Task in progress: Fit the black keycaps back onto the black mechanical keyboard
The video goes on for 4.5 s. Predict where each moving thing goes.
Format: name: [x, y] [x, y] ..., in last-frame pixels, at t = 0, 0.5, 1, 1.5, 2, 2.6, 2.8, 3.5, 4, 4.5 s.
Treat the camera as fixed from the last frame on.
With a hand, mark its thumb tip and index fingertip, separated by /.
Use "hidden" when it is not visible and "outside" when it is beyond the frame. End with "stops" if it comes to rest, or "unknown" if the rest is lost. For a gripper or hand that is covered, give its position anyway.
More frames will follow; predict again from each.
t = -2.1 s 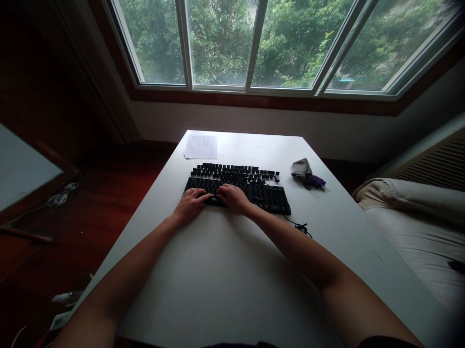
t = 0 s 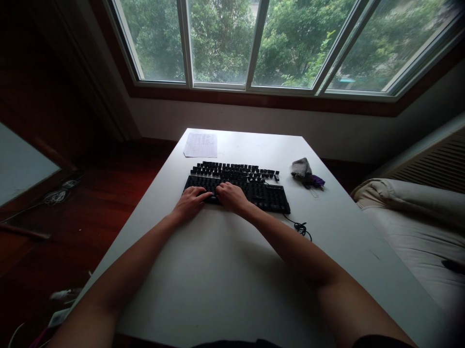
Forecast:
black keycap: hidden hidden hidden [218, 175] [218, 177] [219, 193] [219, 193] [218, 193] hidden hidden
right hand: [218, 196]/[219, 195] [219, 195]/[217, 195] [221, 187]/[221, 188] [222, 176]/[221, 175] [221, 180]/[220, 177] [221, 195]/[221, 194] [221, 197]/[222, 196] [218, 192]/[221, 193] [210, 186]/[220, 190] [216, 177]/[221, 181]

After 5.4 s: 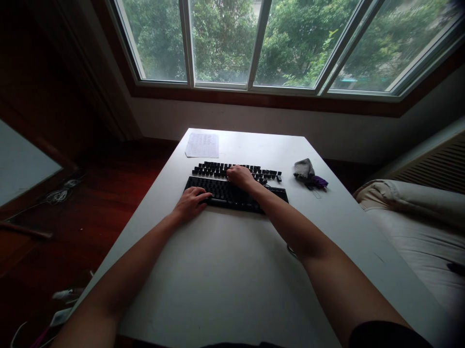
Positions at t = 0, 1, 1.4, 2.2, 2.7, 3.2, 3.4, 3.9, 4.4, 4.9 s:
black keycap: [227, 177] [227, 192] [226, 192] [227, 195] [226, 195] [226, 195] hidden hidden hidden hidden
right hand: [229, 178]/[230, 177] [229, 196]/[229, 196] [230, 196]/[228, 196] [228, 197]/[227, 196] [227, 198]/[228, 199] [227, 198]/[227, 196] [223, 188]/[228, 193] [216, 190]/[226, 194] [231, 176]/[234, 177] [234, 181]/[234, 178]

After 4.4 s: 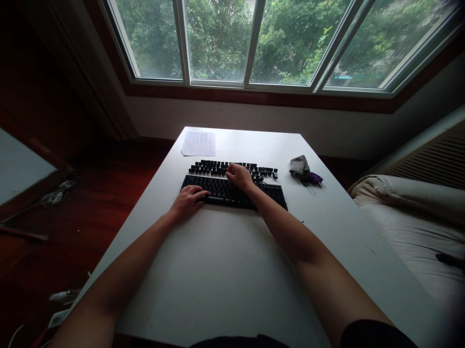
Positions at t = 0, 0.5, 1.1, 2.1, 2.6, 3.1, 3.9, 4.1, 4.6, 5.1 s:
black keycap: hidden [228, 176] [229, 175] [226, 193] [225, 192] [226, 193] hidden hidden hidden hidden
right hand: [227, 174]/[229, 174] [230, 178]/[230, 176] [229, 176]/[230, 176] [230, 196]/[230, 197] [230, 196]/[230, 196] [230, 198]/[231, 196] [217, 189]/[228, 190] [224, 177]/[233, 182] [234, 178]/[235, 174] [234, 179]/[234, 176]

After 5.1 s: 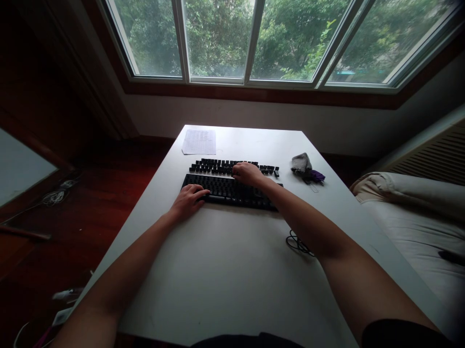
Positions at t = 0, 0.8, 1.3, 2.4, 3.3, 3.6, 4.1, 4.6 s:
black keycap: [233, 174] [231, 190] [232, 192] hidden hidden hidden hidden hidden
black keycap: hidden hidden hidden hidden [244, 176] [241, 173] [241, 174] [243, 193]
left hand: [203, 201]/[210, 191] [203, 201]/[210, 192] [203, 201]/[210, 192] [203, 202]/[210, 192] [221, 206]/[231, 198] [227, 205]/[236, 197] stops
right hand: [235, 178]/[234, 175] [238, 198]/[238, 196] [237, 198]/[238, 195] [221, 186]/[234, 187] [245, 178]/[248, 175] [245, 178]/[246, 175] [245, 179]/[248, 178] [248, 197]/[247, 195]

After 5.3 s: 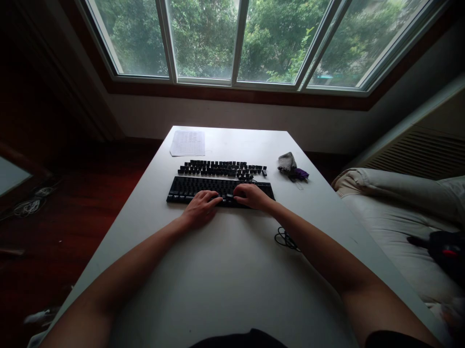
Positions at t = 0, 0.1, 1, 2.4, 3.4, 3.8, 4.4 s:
black keycap: hidden hidden hidden hidden [240, 176] [245, 175] [247, 196]
left hand: [214, 210]/[223, 200] [214, 210]/[224, 200] [216, 211]/[224, 200] [228, 211]/[237, 199] [225, 209]/[231, 199] stops
right hand: [236, 199]/[235, 197] [236, 198]/[235, 197] [237, 197]/[237, 197] [240, 212]/[235, 199] [242, 178]/[242, 177] [245, 179]/[245, 176] [251, 198]/[247, 196]

